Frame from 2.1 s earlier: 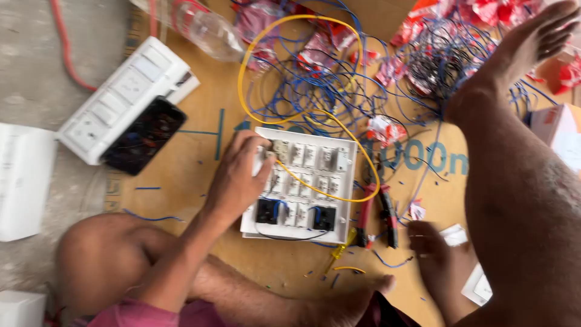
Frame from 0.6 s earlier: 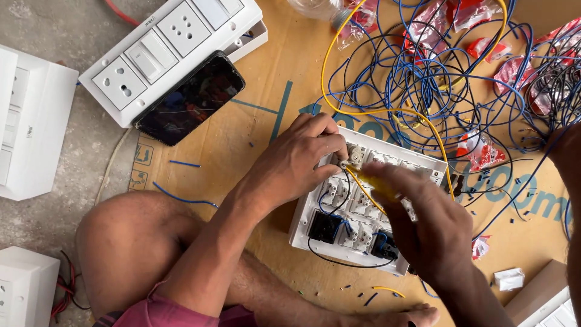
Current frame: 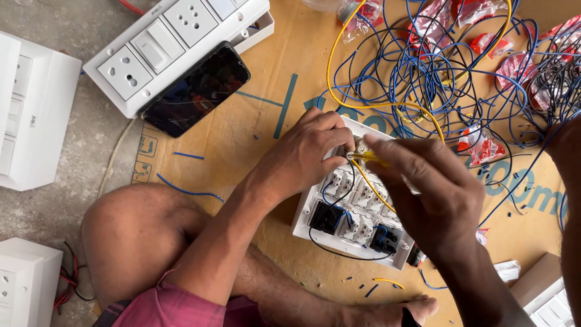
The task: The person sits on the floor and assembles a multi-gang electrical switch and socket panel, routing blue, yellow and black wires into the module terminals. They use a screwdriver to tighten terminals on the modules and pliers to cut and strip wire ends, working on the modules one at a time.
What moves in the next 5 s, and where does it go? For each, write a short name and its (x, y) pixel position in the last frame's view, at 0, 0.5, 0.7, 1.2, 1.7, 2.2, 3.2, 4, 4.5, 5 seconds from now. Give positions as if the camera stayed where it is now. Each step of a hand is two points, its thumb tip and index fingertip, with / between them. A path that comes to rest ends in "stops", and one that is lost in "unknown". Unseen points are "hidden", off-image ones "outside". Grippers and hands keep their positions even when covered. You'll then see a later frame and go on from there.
open white switch panel: (365, 193) (364, 194) (372, 195) (367, 192) (370, 191) (372, 189) (372, 195) (376, 194) (377, 196) (387, 202)
yellow screwdriver: (372, 160) (379, 157) (362, 163) (371, 162) (394, 192) (391, 191) (386, 188) hidden hidden hidden
long yellow wire: (374, 106) (376, 104) (376, 105) (374, 104) (373, 105) (369, 105) (371, 103) (375, 102) (375, 103) (386, 100)
left hand: (342, 166)/(347, 150) (342, 166)/(349, 149) (341, 166)/(350, 146) (342, 165)/(349, 147) (351, 172)/(337, 156) (345, 175)/(338, 170) (346, 180)/(340, 182) (348, 184)/(346, 181) (372, 195)/(361, 192) (364, 194)/(365, 187)
right hand: (368, 167)/(373, 140) (376, 158)/(396, 132) (366, 174)/(356, 150) (371, 185)/(381, 152) (363, 194)/(377, 180) (361, 190)/(357, 168) (360, 195)/(367, 176) (372, 196)/(373, 190) (400, 186)/(400, 182) (493, 191)/(517, 176)

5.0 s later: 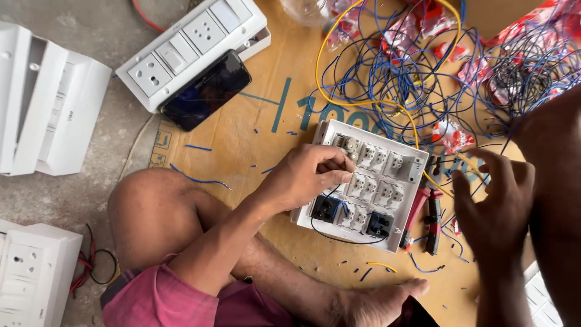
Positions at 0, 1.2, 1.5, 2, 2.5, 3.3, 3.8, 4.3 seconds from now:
yellow screwdriver: hidden hidden hidden hidden (414, 223) (445, 233) (423, 253) (423, 253)
long yellow wire: (365, 103) (394, 115) stops
left hand: (349, 177)/(350, 173) (310, 215)/(296, 213) (307, 221)/(306, 238) (299, 233)/(301, 222) (327, 200)/(319, 199) (323, 145)/(322, 148) (296, 120)/(308, 134) (292, 136)/(299, 142)
right hand: (454, 172)/(471, 157) (338, 214)/(333, 206) (337, 216)/(332, 209) (336, 213)/(330, 206) (389, 219)/(381, 202) (439, 225)/(438, 209) (461, 223)/(469, 216) (477, 242)/(484, 236)

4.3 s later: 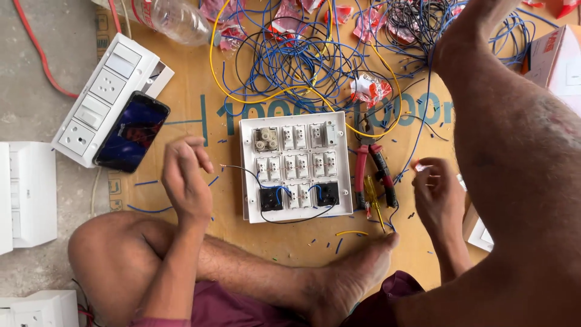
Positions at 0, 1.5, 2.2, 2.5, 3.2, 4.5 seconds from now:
long blue wire: (414, 150) (402, 165) (400, 169) (396, 165) (378, 248) (441, 173)
left hand: (183, 146)/(202, 149) (314, 276)/(311, 253) (313, 249)/(312, 259) (318, 265)/(318, 260) (345, 269)/(330, 267) (305, 261)/(295, 260)
right hand: (419, 172)/(423, 164) (340, 256)/(333, 246) (346, 257)/(333, 246) (343, 263)/(333, 254) (376, 202)/(386, 197) (378, 233)/(378, 231)

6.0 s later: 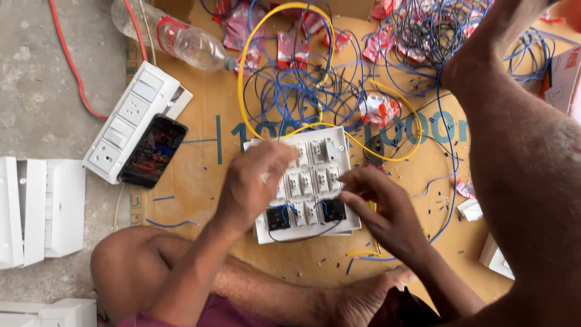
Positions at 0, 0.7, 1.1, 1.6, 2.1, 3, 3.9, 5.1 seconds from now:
red-handled pliers: (374, 159) (374, 159) (374, 159) hidden hidden hidden (355, 166) (338, 170)
short blue wire piece: hidden (298, 138) (297, 140) (298, 141) (299, 141) (299, 141) (286, 124) (309, 128)
left hand: (293, 154)/(287, 148) (274, 146)/(276, 137) (276, 147)/(277, 139) (282, 148)/(276, 147) (282, 148)/(278, 147) (282, 152)/(279, 149) (278, 128)/(275, 127) (307, 131)/(302, 134)
right hand: (343, 197)/(343, 182) (328, 136)/(325, 126) (317, 144)/(319, 134) (319, 142)/(321, 133) (318, 142)/(318, 136) (316, 142)/(318, 133) (347, 196)/(377, 170) (331, 195)/(339, 170)

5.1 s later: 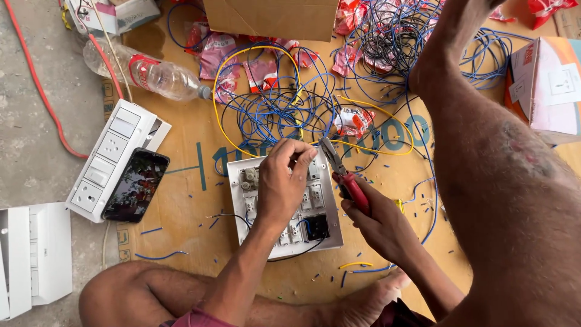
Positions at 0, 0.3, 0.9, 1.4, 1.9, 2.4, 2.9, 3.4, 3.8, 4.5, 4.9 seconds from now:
red-handled pliers: (345, 179) (340, 176) (343, 182) (341, 172) (336, 173) (333, 163) (332, 154) (331, 143) stops
short blue wire piece: (313, 145) (314, 152) hidden hidden hidden hidden (309, 142) (311, 133) (313, 136) (319, 136) (318, 138)
left hand: (312, 148)/(308, 151) (316, 154)/(311, 154) (317, 169)/(319, 167) (320, 153)/(316, 152) (325, 154)/(320, 158) (338, 153)/(306, 160) (335, 141)/(301, 161) (335, 130)/(307, 153) (341, 135)/(317, 150) (342, 134)/(318, 156) (344, 141)/(317, 155)
right hand: (343, 204)/(346, 181) (340, 201)/(343, 174) (346, 206)/(345, 182) (345, 196)/(349, 181) (340, 189)/(346, 175) (335, 180)/(339, 169) (333, 170)/(341, 160) (329, 159)/(333, 157) (331, 161)/(329, 158) stops

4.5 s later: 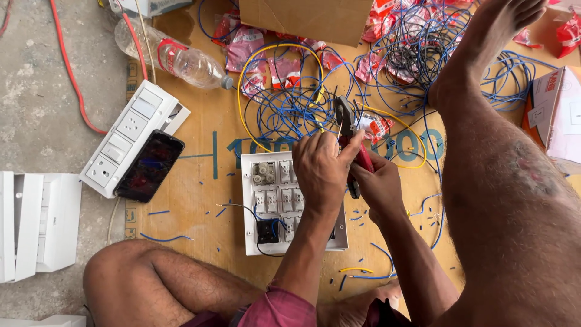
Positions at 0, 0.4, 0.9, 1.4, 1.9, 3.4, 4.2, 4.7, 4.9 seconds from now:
red-handled pliers: (351, 141) (352, 142) (351, 139) (420, 123) (383, 164) stops
short blue wire piece: (339, 134) (338, 136) (337, 136) (316, 155) (287, 154) (278, 56) (199, 76) (177, 89) (182, 84)
left hand: (362, 134)/(336, 154) (363, 141)/(335, 153) (359, 141)/(333, 156) (339, 172)/(310, 180) (278, 172)/(283, 162) (226, 54)/(231, 54) (145, 73)/(144, 78) (100, 76)/(101, 72) (111, 71)/(112, 77)
right hand: (348, 162)/(344, 156) (346, 160)/(343, 159) (349, 159)/(346, 157) (390, 118)/(388, 119) outside (325, 56)/(326, 45) (217, 82)/(222, 74) (205, 99)/(187, 90) (203, 87)/(215, 77)

